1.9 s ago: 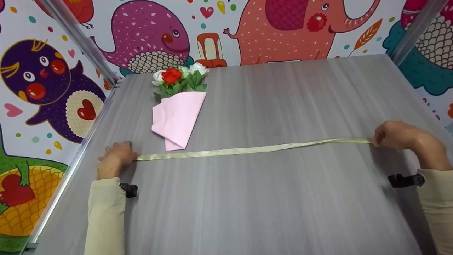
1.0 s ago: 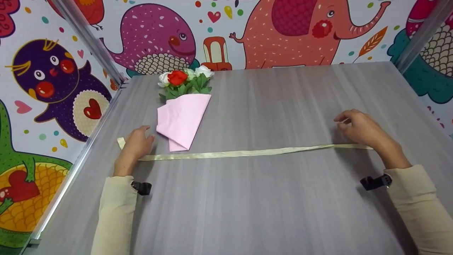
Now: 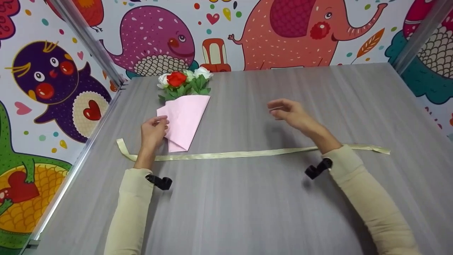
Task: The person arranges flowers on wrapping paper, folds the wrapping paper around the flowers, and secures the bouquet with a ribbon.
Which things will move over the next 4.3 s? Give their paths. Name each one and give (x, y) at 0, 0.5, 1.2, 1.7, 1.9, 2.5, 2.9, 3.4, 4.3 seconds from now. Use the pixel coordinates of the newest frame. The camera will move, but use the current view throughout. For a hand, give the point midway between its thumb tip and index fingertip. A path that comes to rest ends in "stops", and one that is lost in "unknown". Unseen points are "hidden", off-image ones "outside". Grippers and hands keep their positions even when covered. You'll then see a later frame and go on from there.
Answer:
left hand: (166, 122) (170, 123) (174, 127) (177, 132) (178, 132) (175, 127) (172, 124) (173, 120) (173, 113)
right hand: (269, 112) (232, 117) (203, 126) (191, 129) (189, 128) (191, 129) (192, 128) (196, 128) (198, 127)

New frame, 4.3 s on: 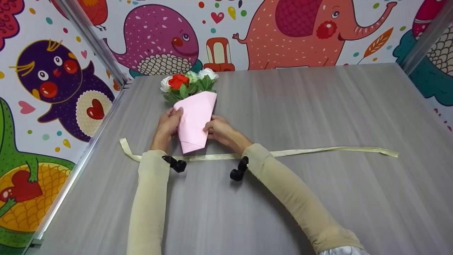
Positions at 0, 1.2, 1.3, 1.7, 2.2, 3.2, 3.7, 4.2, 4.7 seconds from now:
rose bouquet wrapped in pink paper: (194, 110) (195, 113) (196, 112) (197, 109) (211, 101) (249, 114) (256, 128) (257, 134) (256, 137)
left hand: (177, 113) (185, 120) unknown
right hand: (202, 128) (204, 124) (204, 125) (207, 123) (223, 116) (260, 129) (265, 143) (265, 150) (262, 153)

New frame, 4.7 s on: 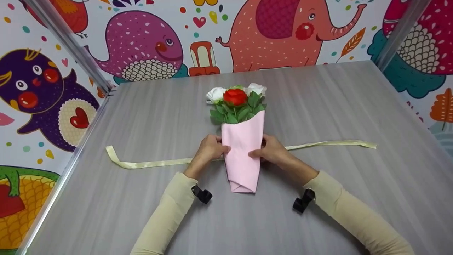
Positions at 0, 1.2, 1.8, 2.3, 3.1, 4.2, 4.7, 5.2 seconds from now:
pale yellow satin ribbon: (220, 158) (220, 158) (221, 157) (221, 158) (222, 151) (227, 142) (229, 143) (231, 140)
left hand: (227, 149) (206, 162) (200, 162) (195, 165) (212, 143) (229, 135) (233, 134) (234, 132)
right hand: (250, 152) (298, 146) (311, 150) (319, 147) (301, 125) (249, 117) (243, 126) (236, 129)

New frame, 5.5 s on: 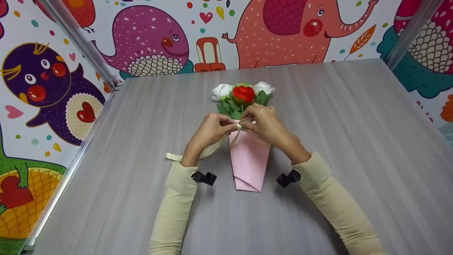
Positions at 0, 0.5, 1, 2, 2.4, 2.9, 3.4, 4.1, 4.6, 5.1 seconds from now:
left hand: (238, 131) (238, 132) (236, 135) (235, 136) (238, 135) (237, 134) (235, 133) (234, 134) (233, 137) (233, 144)
right hand: (240, 127) (240, 125) (240, 126) (242, 137) (241, 139) (243, 136) (238, 138) (251, 131) (252, 131) (255, 146)

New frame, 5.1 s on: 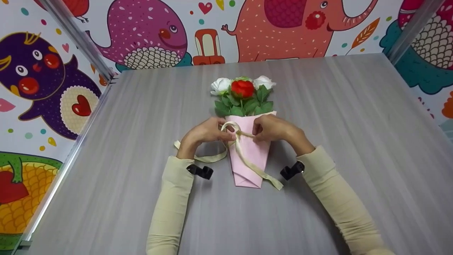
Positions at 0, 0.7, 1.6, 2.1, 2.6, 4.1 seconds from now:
pale yellow satin ribbon: (239, 133) (243, 132) (244, 131) (244, 127) (247, 125) (248, 124)
left hand: (233, 140) (240, 138) (238, 133) (238, 133) (237, 132) (226, 130)
right hand: (255, 142) (250, 140) (246, 133) (247, 127) (250, 122) (267, 112)

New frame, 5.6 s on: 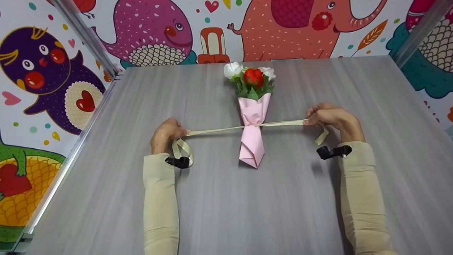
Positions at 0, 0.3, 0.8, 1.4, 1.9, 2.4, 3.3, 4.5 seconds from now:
left hand: (184, 135) (185, 133) (205, 123) (226, 128) (228, 130) (234, 123) (234, 122) (237, 126)
right hand: (306, 126) (301, 127) (292, 121) (284, 125) (285, 130) (285, 130) (281, 103) (253, 112)

